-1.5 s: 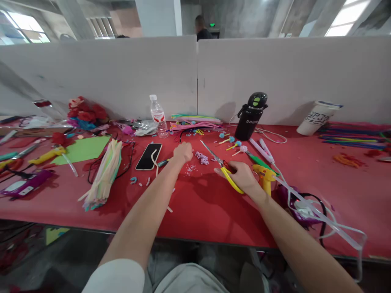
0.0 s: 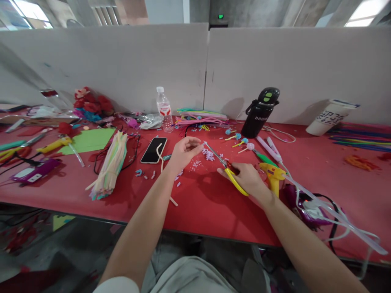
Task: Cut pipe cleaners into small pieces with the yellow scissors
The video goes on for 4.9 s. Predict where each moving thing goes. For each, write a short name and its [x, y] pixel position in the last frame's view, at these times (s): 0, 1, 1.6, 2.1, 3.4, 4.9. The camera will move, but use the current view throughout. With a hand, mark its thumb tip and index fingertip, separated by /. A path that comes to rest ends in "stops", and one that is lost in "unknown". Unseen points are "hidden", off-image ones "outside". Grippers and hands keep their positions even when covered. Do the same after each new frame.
left hand: [202, 148]/[200, 143] [204, 146]/[204, 149] [196, 147]/[196, 155] stops

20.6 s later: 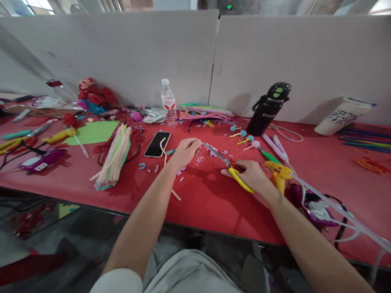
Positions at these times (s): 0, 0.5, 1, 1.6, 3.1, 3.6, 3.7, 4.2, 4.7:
left hand: [200, 141]/[198, 152] [201, 141]/[198, 152] [201, 141]/[198, 152] [198, 147]/[195, 155] [217, 155]/[214, 153] [213, 150]/[212, 150] [213, 150]/[213, 148] [202, 138]/[203, 138] [205, 138]/[201, 148]

